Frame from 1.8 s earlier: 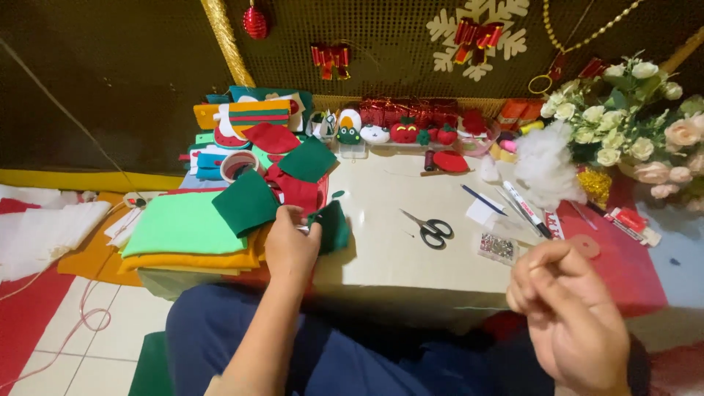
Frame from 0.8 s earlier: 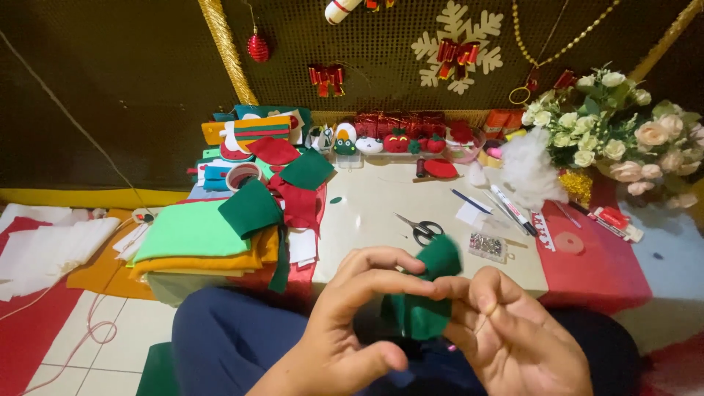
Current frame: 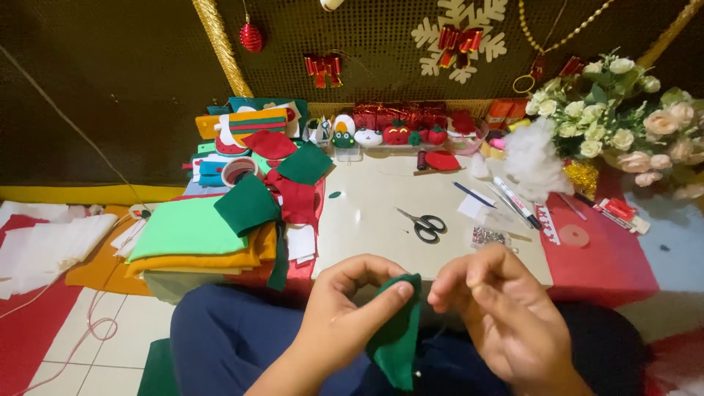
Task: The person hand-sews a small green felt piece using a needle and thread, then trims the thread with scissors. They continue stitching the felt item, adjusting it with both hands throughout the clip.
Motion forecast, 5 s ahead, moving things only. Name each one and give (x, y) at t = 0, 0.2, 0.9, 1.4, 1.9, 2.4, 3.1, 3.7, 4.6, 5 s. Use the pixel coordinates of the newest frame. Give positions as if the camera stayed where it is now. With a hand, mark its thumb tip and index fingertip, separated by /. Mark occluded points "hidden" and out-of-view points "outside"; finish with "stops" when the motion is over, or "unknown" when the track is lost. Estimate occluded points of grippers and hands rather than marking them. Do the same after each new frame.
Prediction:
small dark green felt piece: (397, 328) (388, 308) (366, 274) (388, 298) outside outside outside outside outside outside
sewing needle with green thread: (475, 286) (448, 259) (410, 225) (535, 244) (462, 373) outside outside outside outside outside
left hand: (407, 287)/(403, 283) (399, 270)/(395, 268) (368, 246)/(368, 245) (398, 278)/(398, 275) (436, 385)/(431, 375) outside outside outside outside outside
right hand: (478, 288)/(473, 286) (454, 259)/(449, 260) (415, 224)/(421, 226) (540, 253)/(538, 264) (490, 367)/(484, 359) outside outside outside outside outside

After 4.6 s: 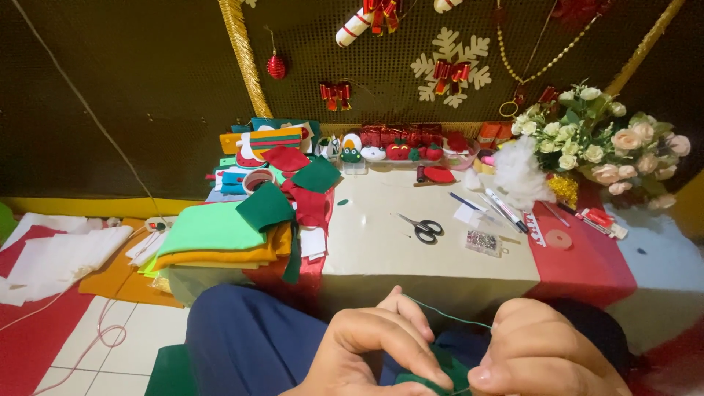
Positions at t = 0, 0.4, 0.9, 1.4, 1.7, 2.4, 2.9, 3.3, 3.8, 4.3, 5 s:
small dark green felt piece: (438, 374) (420, 382) (423, 380) (419, 362) (407, 356) (379, 323) (380, 318) (423, 342) (433, 361) stops
sewing needle with green thread: (461, 390) (460, 387) (455, 377) (440, 357) (436, 338) hidden hidden (472, 373) (444, 380) (443, 381) (438, 385)
left hand: (432, 390)/(436, 374) (437, 391)/(440, 379) (439, 389)/(437, 373) (437, 355)/(423, 347) (435, 351)/(420, 343) (391, 332)/(381, 337) (391, 335)/(382, 336) (412, 359)/(406, 353) (421, 369)/(412, 358) stops
right hand: (500, 392)/(474, 373) (487, 379)/(469, 368) (456, 359)/(453, 360) (448, 342)/(437, 325) (461, 371)/(447, 354) outside outside (529, 394)/(511, 386) (504, 373)/(501, 390) (495, 376)/(496, 391) (533, 372)/(502, 391)

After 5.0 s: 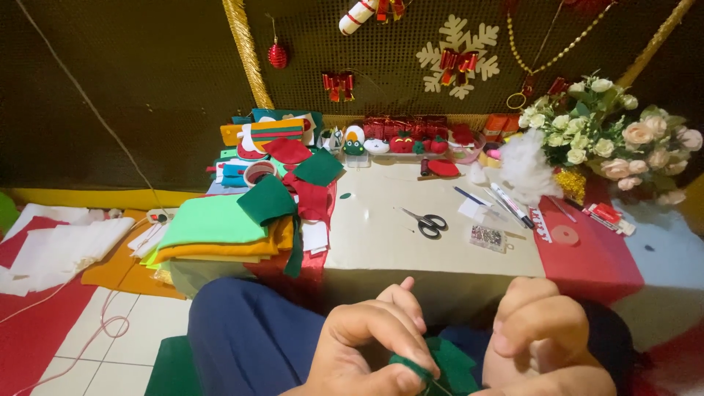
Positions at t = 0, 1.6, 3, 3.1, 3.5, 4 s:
small dark green felt piece: (440, 366) (416, 360) (416, 370) (416, 370) (420, 370) (422, 368)
sewing needle with green thread: (442, 388) hidden hidden hidden (449, 374) (455, 375)
left hand: (420, 373)/(413, 364) (460, 365)/(447, 359) (425, 379)/(433, 373) (430, 378)/(433, 371) (439, 372)/(433, 367) (442, 373)/(434, 369)
right hand: (543, 378)/(509, 395) outside/(615, 394) (500, 335)/(449, 372) (498, 339)/(450, 369) (471, 383)/(443, 366) (486, 387)/(453, 362)

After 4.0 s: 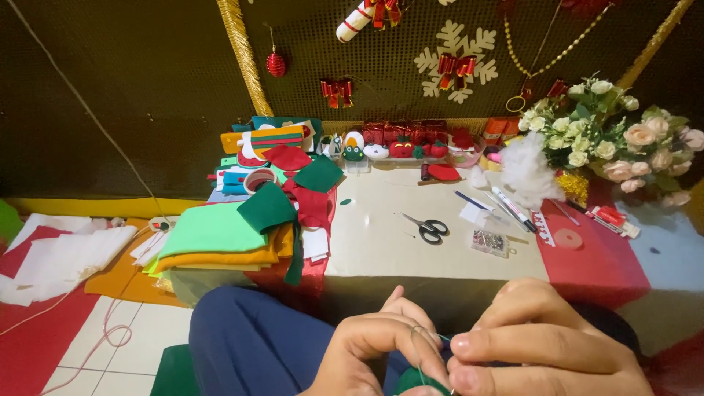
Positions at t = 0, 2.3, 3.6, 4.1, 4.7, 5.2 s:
small dark green felt piece: (419, 382) (395, 329) (432, 366) (429, 379) (426, 389) (428, 390)
left hand: (439, 388)/(431, 382) (420, 344)/(410, 346) (451, 369)/(446, 354) (463, 394)/(450, 385) outside/(452, 392) outside/(450, 388)

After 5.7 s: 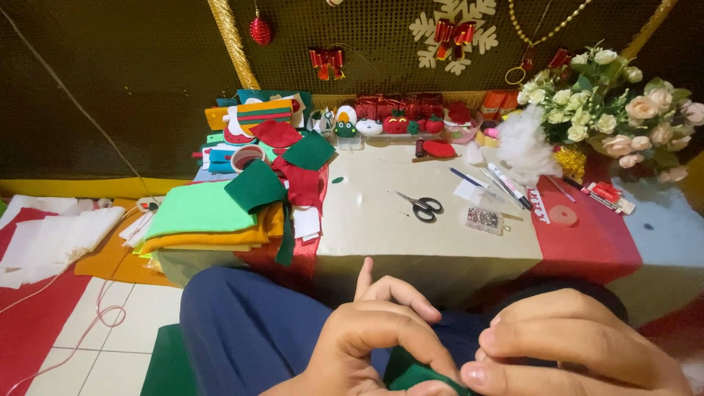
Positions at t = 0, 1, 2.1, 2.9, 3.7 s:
small dark green felt piece: (420, 373) (416, 360) (395, 349) (368, 313) (389, 347)
sewing needle with green thread: hidden (453, 355) (437, 355) (420, 323) (432, 330)
left hand: (444, 388)/(442, 373) (444, 370)/(430, 355) (430, 356)/(420, 351) (415, 321)/(412, 329) (429, 348)/(414, 345)
right hand: outside/(462, 366) (477, 354)/(462, 347) (436, 338)/(437, 342) outside/(448, 384) (441, 355)/(423, 347)

